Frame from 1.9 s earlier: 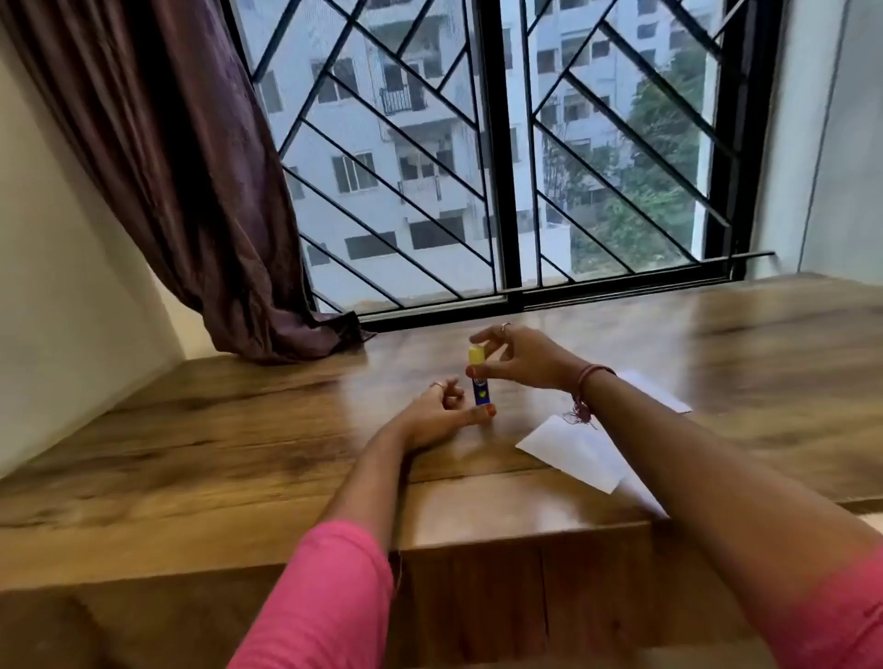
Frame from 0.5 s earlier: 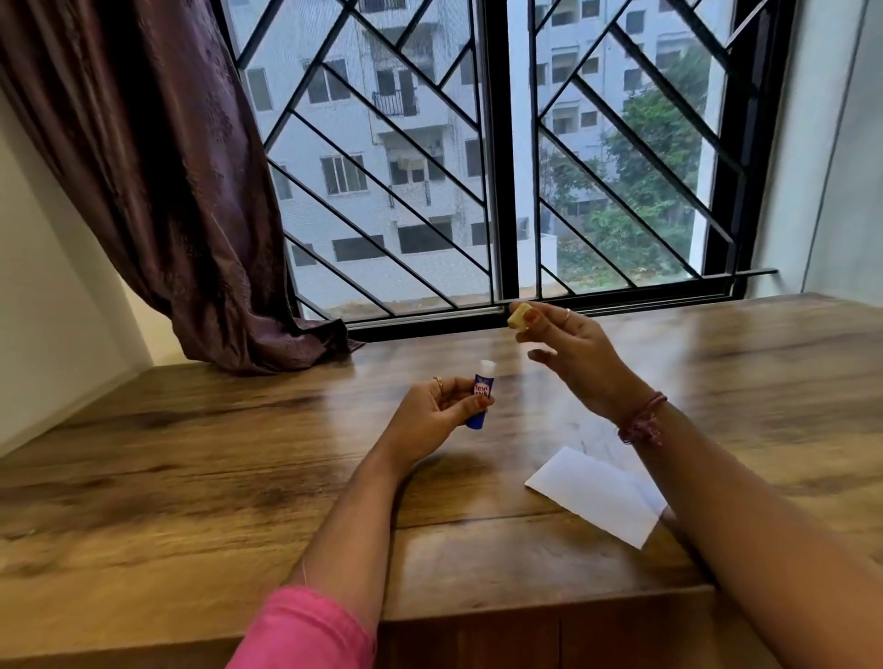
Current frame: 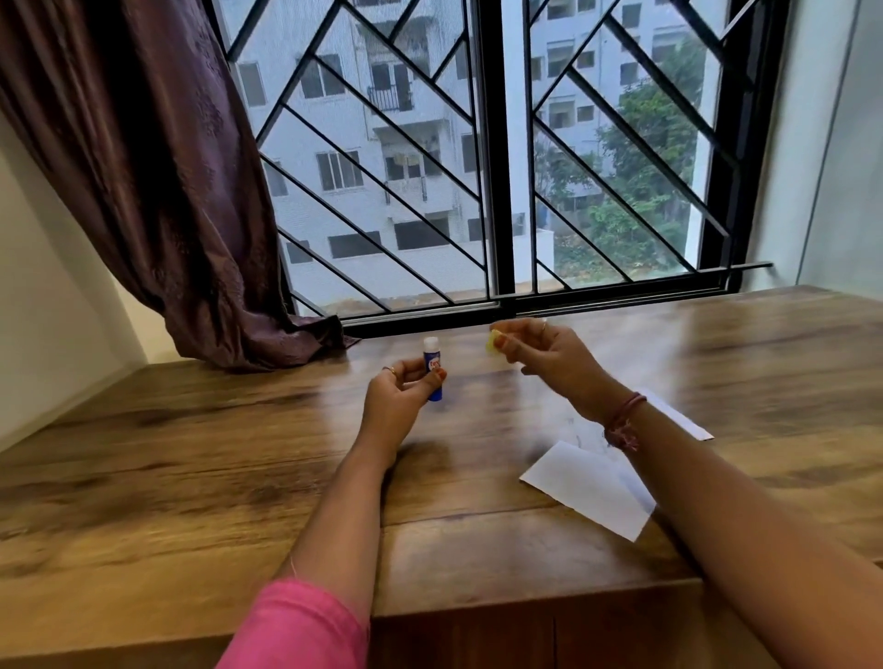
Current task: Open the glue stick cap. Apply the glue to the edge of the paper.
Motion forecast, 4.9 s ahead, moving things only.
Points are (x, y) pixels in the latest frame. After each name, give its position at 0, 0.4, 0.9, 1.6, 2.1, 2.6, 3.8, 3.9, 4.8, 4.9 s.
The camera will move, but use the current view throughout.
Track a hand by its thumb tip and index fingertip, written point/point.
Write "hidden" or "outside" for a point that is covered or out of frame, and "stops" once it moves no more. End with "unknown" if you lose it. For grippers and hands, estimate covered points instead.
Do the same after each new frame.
blue glue stick: (433, 370) (426, 367) (456, 362) (478, 361) stops
yellow glue stick cap: (494, 339) (481, 412) stops
left hand: (438, 372)/(431, 361) (433, 367)/(425, 357) (463, 362)/(458, 355) (489, 367)/(483, 363) (485, 364)/(481, 361) (486, 361)/(479, 358) (485, 364)/(481, 364) stops
right hand: (501, 343)/(492, 331) (490, 416)/(473, 399) (479, 397)/(472, 366) (490, 388)/(479, 392) (496, 390)/(481, 380) (502, 371)/(471, 396) (489, 391)/(477, 386) (490, 394)/(486, 387) (495, 381)/(468, 398) (496, 379)/(465, 400)

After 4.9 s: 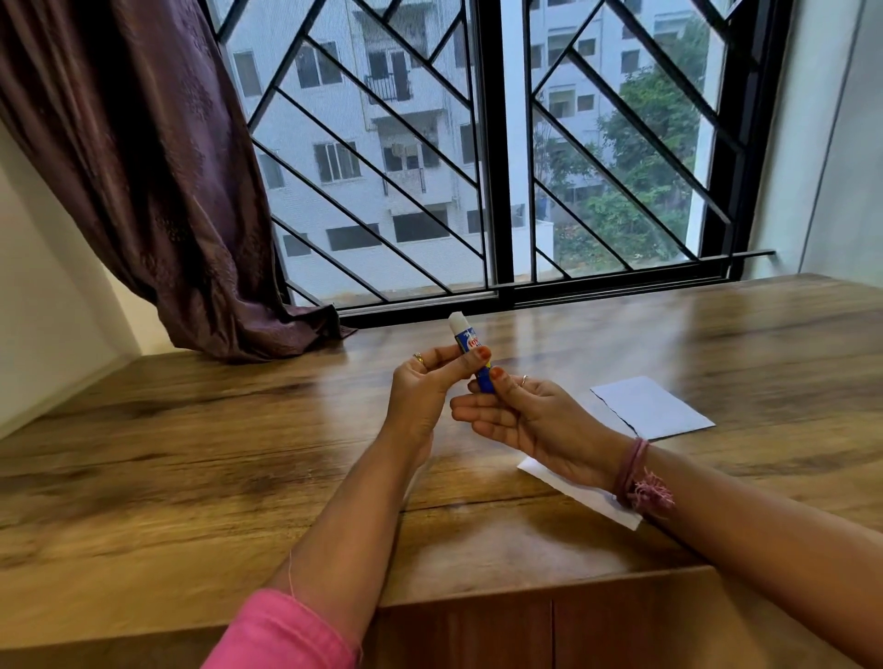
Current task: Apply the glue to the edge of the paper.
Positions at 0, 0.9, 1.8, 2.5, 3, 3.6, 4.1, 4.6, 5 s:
blue glue stick: (472, 350) (496, 334) (568, 383) (566, 408) (582, 419) (570, 449) (568, 457) (566, 456) (570, 445)
white piece of paper: (578, 492) (578, 492) (578, 492) (578, 492) (594, 489) (594, 503) stops
left hand: (485, 358)/(478, 353) (482, 341)/(480, 334) (499, 443)/(509, 438) (488, 439)/(505, 440) (490, 468)/(511, 471) (477, 522)/(510, 509) (489, 549)/(530, 518) stops
right hand: (494, 366)/(462, 388) (515, 349)/(494, 339) (575, 370)/(553, 382) (557, 414)/(546, 415) (566, 422)/(571, 430) (552, 447)/(564, 457) (548, 460)/(561, 461) (547, 462)/(564, 463) (551, 456)/(565, 460)

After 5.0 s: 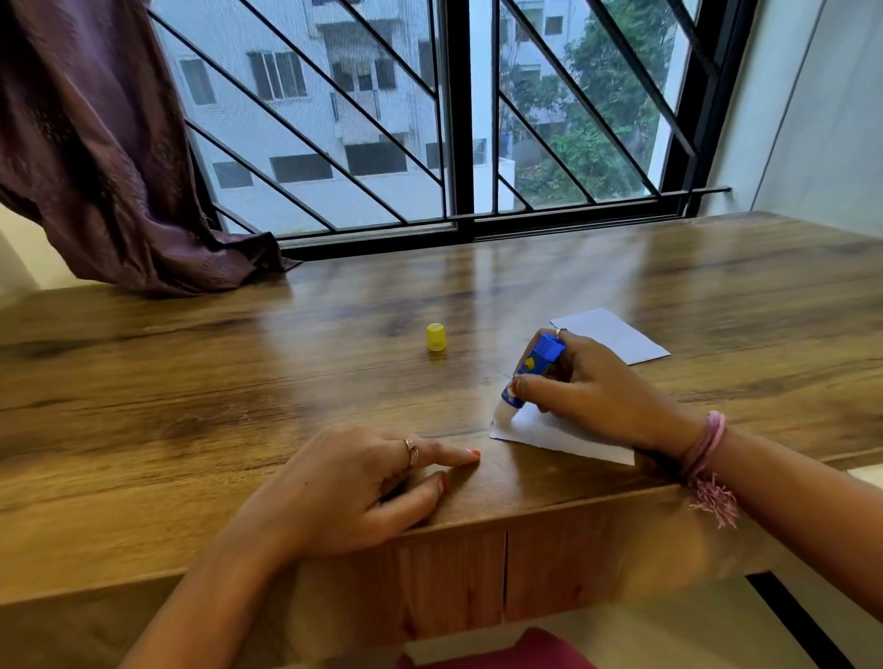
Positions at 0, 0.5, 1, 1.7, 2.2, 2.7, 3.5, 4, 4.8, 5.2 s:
blue glue stick: (530, 375) (531, 372) (530, 369) (571, 320) (538, 345) (532, 361) (536, 347) (536, 351) (535, 350) (611, 321)
left hand: (443, 479)/(486, 449) (539, 521)/(531, 420) (547, 533)/(528, 424) (554, 520)/(526, 428) (556, 520)/(529, 432) (555, 519)/(525, 436) (554, 522)/(532, 420) (550, 522)/(532, 419) (552, 521)/(531, 420) (556, 513)/(531, 415)
right hand: (510, 387)/(524, 390) (510, 380)/(523, 384) (510, 376)/(523, 376) (552, 328)/(553, 331) (530, 350)/(523, 347) (521, 363)/(523, 362) (524, 353)/(529, 348) (526, 357)/(528, 352) (522, 355)/(527, 349) (614, 328)/(595, 322)

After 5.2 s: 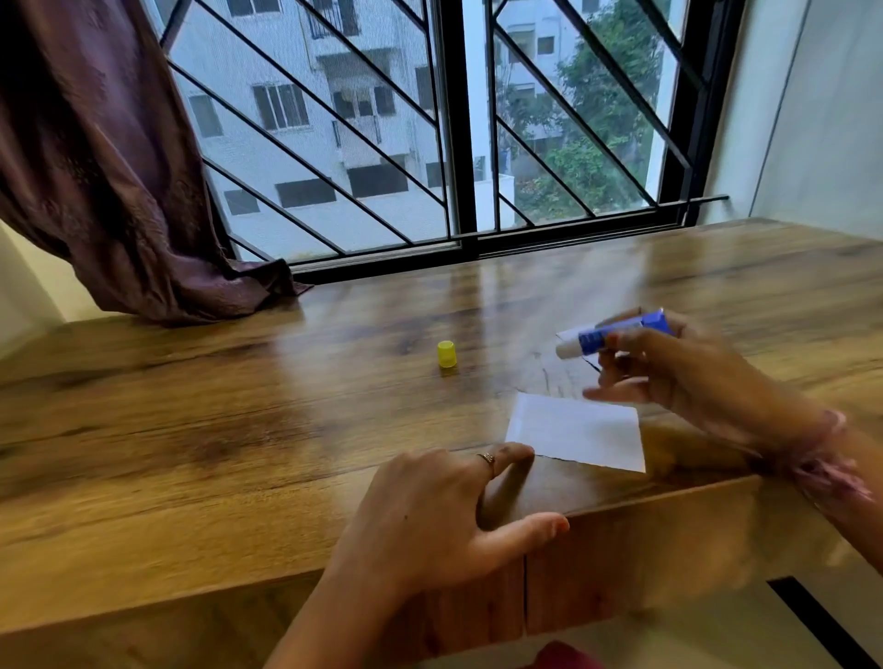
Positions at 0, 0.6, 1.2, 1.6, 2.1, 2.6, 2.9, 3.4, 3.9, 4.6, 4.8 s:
blue glue stick: (614, 334) (588, 376) (603, 354) (585, 364) (584, 373) (587, 372) (589, 382) (592, 388) (594, 395) (606, 417) (602, 417)
white piece of paper: (577, 432) (554, 439) (534, 446) (526, 445) stops
left hand: (570, 520)/(542, 426) (525, 440)/(508, 403) (512, 436)/(504, 411) (501, 432)/(497, 410) stops
right hand: (617, 340)/(599, 335) (574, 374)/(567, 368) (596, 362)/(586, 353) (576, 373)/(573, 365) (575, 382)/(573, 374) (577, 381)/(576, 376) (578, 389)/(576, 384) (579, 393)/(580, 390) (585, 402)/(582, 395) (593, 423)/(589, 418) (592, 424)/(587, 417)

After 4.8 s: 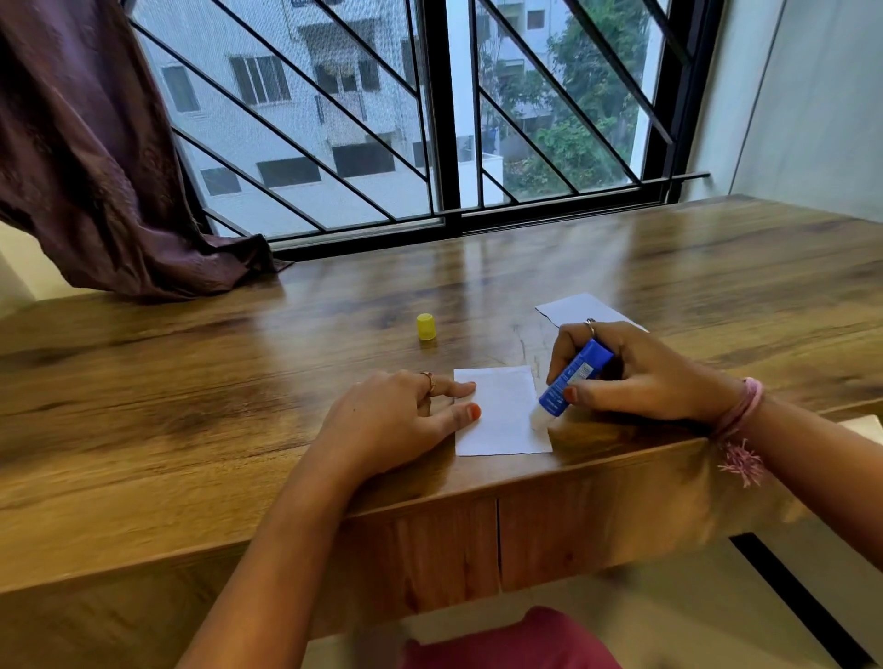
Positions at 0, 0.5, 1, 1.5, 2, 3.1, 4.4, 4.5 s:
blue glue stick: (573, 382) (576, 383) (575, 392) (575, 394) (565, 396) (594, 295) (581, 356) (587, 352)
white piece of paper: (499, 411) (499, 411) (499, 411) (499, 411) (499, 411) (509, 396) stops
left hand: (475, 400)/(475, 379) (473, 401)/(474, 381) (474, 401)/(474, 382) (475, 400)/(476, 381) (474, 401)/(474, 382) (493, 382)/(461, 379) (485, 418)/(513, 395) (484, 416)/(513, 395)
right hand: (564, 389)/(558, 382) (565, 390)/(559, 385) (569, 393)/(558, 391) (566, 394)/(555, 392) (555, 399)/(545, 391) (589, 290)/(579, 296) (565, 361)/(575, 363) (567, 354)/(581, 357)

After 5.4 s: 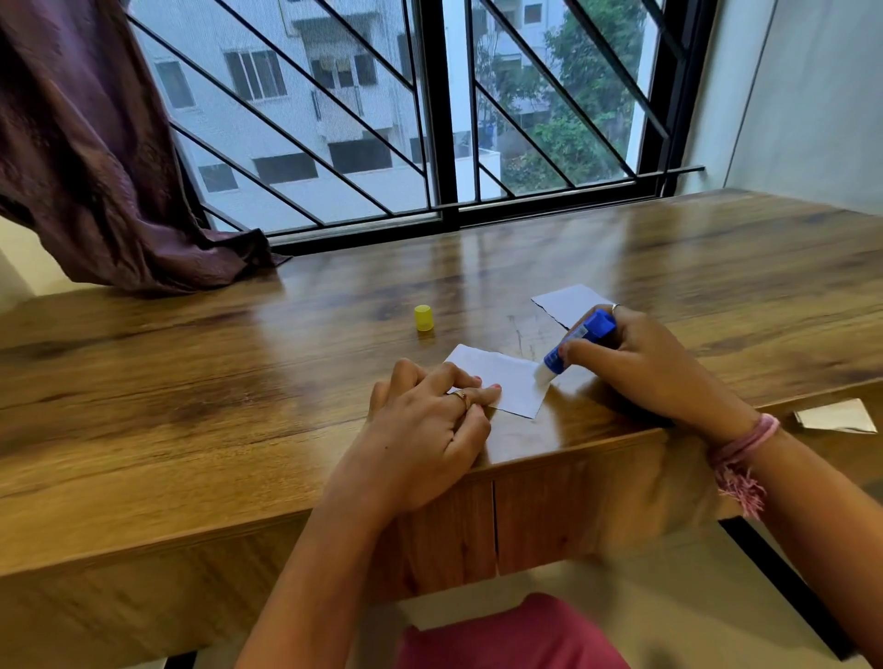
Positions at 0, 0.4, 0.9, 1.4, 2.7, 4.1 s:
blue glue stick: (575, 343) (569, 356) (570, 357) (567, 365) (616, 302) (581, 322)
left hand: (480, 401)/(507, 379) (482, 402)/(506, 380) (480, 401)/(507, 379) (478, 401)/(505, 379) (498, 391)/(508, 380) (477, 365)/(492, 350)
right hand: (557, 348)/(566, 351) (551, 362)/(561, 365) (553, 363)/(561, 364) (555, 372)/(555, 369) (607, 301)/(606, 305) (573, 325)/(575, 314)

